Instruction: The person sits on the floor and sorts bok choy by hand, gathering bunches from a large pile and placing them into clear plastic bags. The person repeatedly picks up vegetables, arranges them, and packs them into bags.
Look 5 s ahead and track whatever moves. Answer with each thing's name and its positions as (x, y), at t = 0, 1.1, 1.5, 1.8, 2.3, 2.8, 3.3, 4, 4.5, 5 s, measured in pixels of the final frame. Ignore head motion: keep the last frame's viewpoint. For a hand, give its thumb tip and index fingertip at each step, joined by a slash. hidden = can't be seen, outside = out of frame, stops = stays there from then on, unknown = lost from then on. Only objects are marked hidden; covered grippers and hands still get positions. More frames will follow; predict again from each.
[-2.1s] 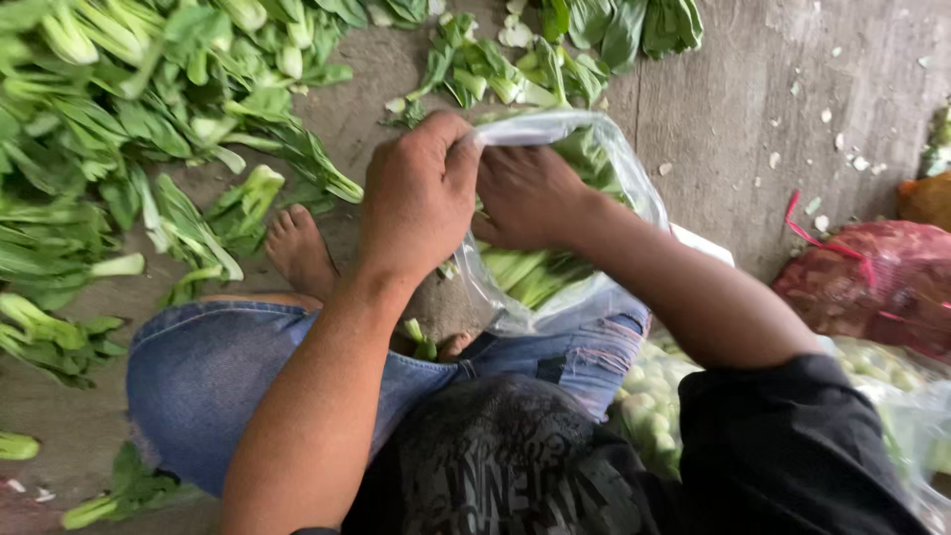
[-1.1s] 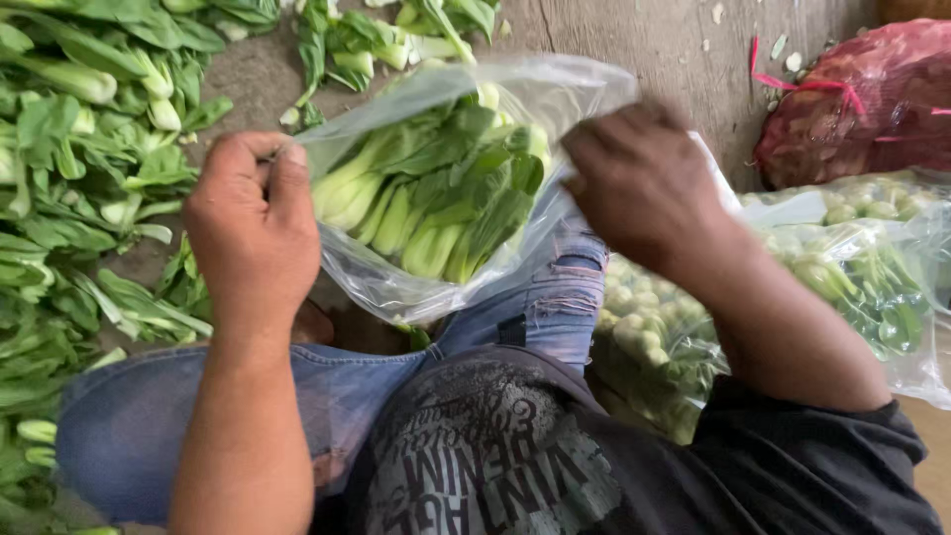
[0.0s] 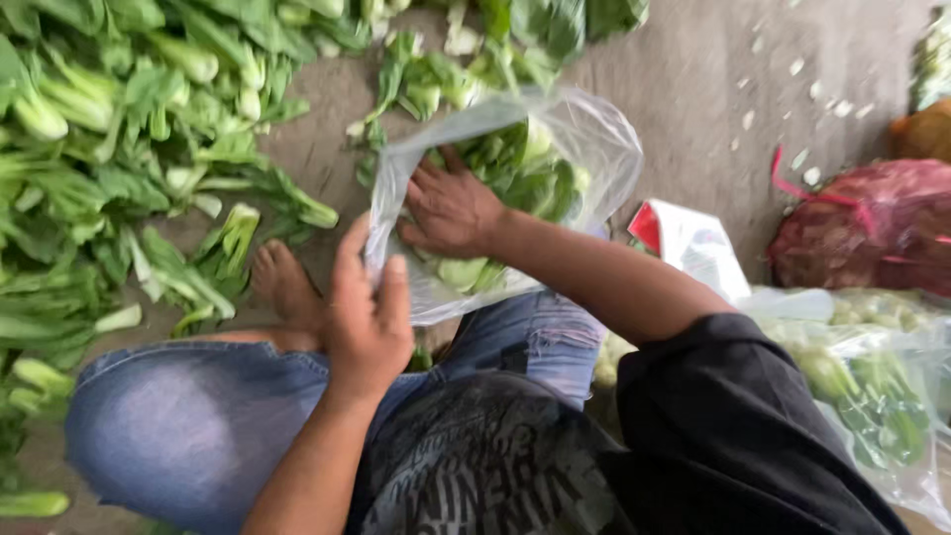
clear plastic bag of bok choy: (498, 201) (410, 205) (507, 396) (557, 482) (559, 482) (516, 464) (541, 459) (624, 418) stops
empty clear plastic bag: hidden hidden hidden hidden hidden hidden hidden hidden (775, 260) (825, 255)
left hand: (397, 261)/(371, 214) (232, 91)/(243, 81) (465, 318)/(475, 321) (558, 429)/(564, 432) (580, 441)/(583, 427) (455, 321)/(465, 288) (252, 258)/(259, 223) (214, 315)/(204, 294) (410, 300)/(386, 285) (430, 311)/(406, 293)
right hand: (401, 235)/(383, 178) (567, 347)/(564, 342) outside outside outside outside outside (737, 320)/(741, 340) (810, 308)/(799, 317) (877, 292)/(879, 306)

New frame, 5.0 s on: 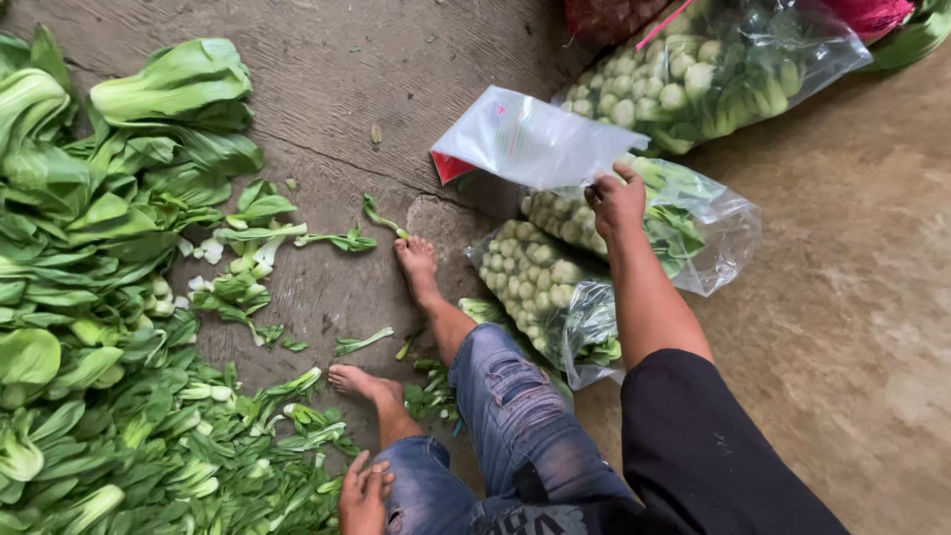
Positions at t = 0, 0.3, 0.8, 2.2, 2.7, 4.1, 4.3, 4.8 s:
empty clear plastic bag: (542, 141) (554, 135) hidden outside outside outside outside outside
left hand: (378, 451)/(364, 434) (378, 446)/(362, 428) (354, 464)/(334, 448) outside outside outside outside outside
right hand: (593, 151)/(609, 144) (626, 129)/(629, 134) unknown

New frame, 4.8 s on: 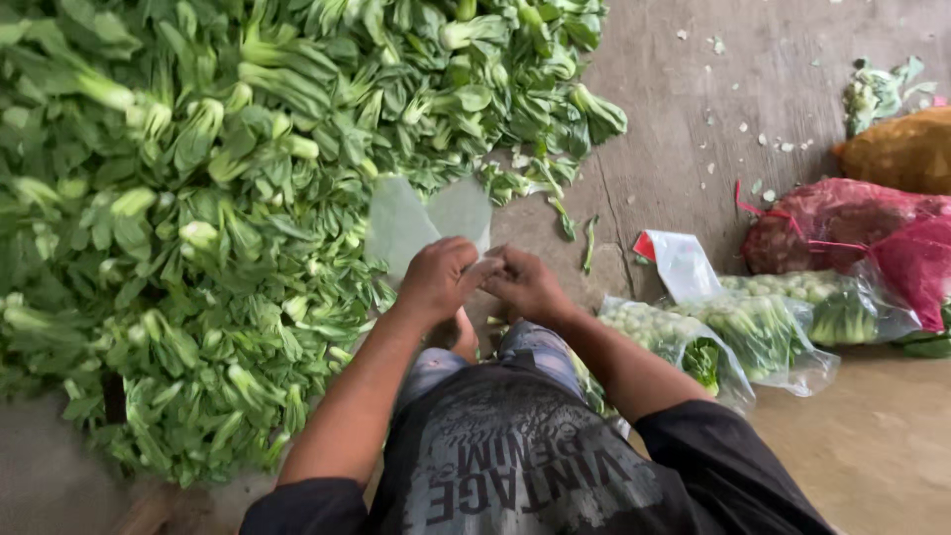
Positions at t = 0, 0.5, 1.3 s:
empty clear plastic bag: (428, 226) (482, 266) (516, 235)
left hand: (494, 268)/(463, 273) (418, 225)/(413, 237) (420, 219)/(425, 209)
right hand: (486, 276)/(488, 255) (557, 286)/(562, 279) (611, 235)/(613, 224)

